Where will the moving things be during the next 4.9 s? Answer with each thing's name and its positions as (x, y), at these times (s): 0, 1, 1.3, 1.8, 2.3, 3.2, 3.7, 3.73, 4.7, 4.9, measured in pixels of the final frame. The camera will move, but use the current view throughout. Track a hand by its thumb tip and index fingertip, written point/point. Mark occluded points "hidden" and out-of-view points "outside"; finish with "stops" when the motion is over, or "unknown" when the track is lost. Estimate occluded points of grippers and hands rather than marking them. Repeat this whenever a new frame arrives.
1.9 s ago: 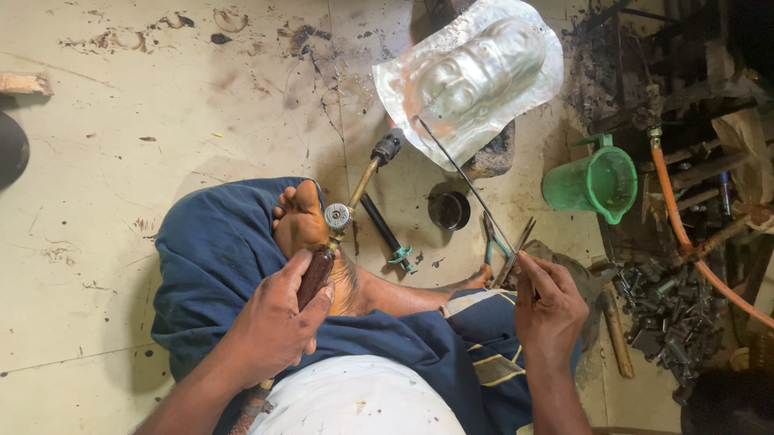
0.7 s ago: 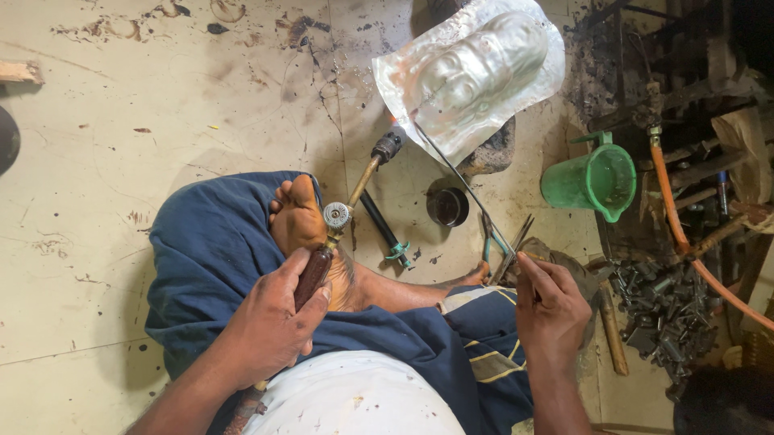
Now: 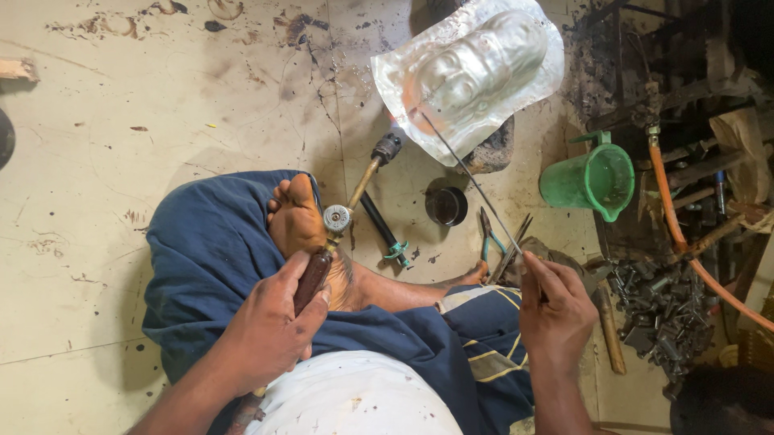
brass gas torch with brown handle: (337, 220) (385, 198) (380, 199) (375, 199) (375, 198) (347, 207) (331, 215) stops
thin metal rod: (472, 180) (372, 58) (348, 61) (356, 71) (344, 65) (487, 187) (473, 184) stops
left hand: (332, 289)/(327, 285) (376, 269)/(368, 252) (366, 276)/(362, 260) (364, 274)/(364, 225) (363, 273)/(359, 250) (340, 284)/(340, 245) (327, 293)/(327, 257) (327, 293)/(325, 258) (321, 295)/(315, 265) (321, 297)/(318, 267)
right hand: (527, 269)/(531, 253) (366, 222)/(392, 182) (365, 207)/(376, 177) (358, 219)/(378, 183) (354, 217)/(379, 173) (545, 272)/(550, 257) (532, 265)/(535, 249) stops

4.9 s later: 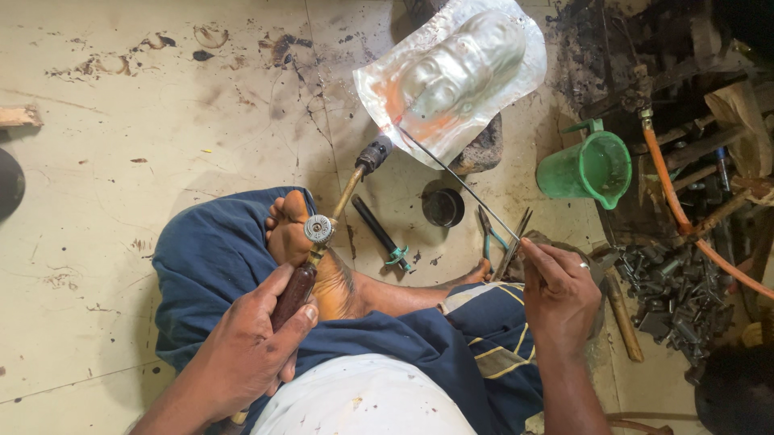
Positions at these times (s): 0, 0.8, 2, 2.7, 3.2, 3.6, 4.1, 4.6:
thin metal rod: (461, 182) (458, 182) (458, 166) (460, 168) (466, 180) (461, 177) (464, 174) (454, 166)
left hand: (318, 308)/(316, 278) (322, 306)/(319, 293) (324, 306)/(316, 294) (323, 305)/(315, 295) (323, 310)/(316, 277) (324, 306)/(317, 293) (322, 307)/(317, 298) (324, 306)/(316, 302)
right hand: (530, 255)/(528, 239) (528, 255)/(526, 238) (529, 237)/(526, 219) (531, 240)/(529, 223) (535, 251)/(535, 237) (530, 251)/(530, 233) (535, 246)/(531, 229) (523, 237)/(522, 220)

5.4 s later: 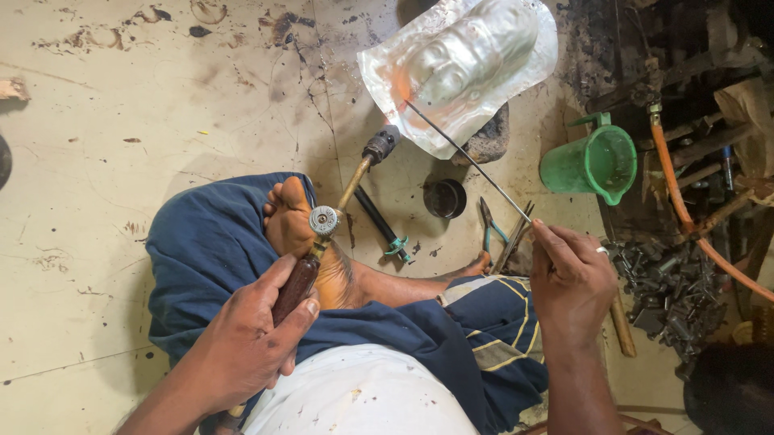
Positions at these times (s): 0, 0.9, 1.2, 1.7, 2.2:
brass gas torch with brown handle: (325, 221) (323, 217) (321, 216) (302, 216) (298, 190)
thin metal rod: (469, 160) (471, 162) (472, 161) (482, 225) (405, 244)
left hand: (323, 303)/(318, 284) (322, 297)/(318, 279) (321, 295)/(317, 277) (308, 300)/(305, 287) (305, 284)/(303, 243)
right hand: (540, 236)/(539, 220) (539, 240)/(539, 224) (538, 238)/(538, 221) (528, 321)/(532, 305) (435, 318)/(435, 311)

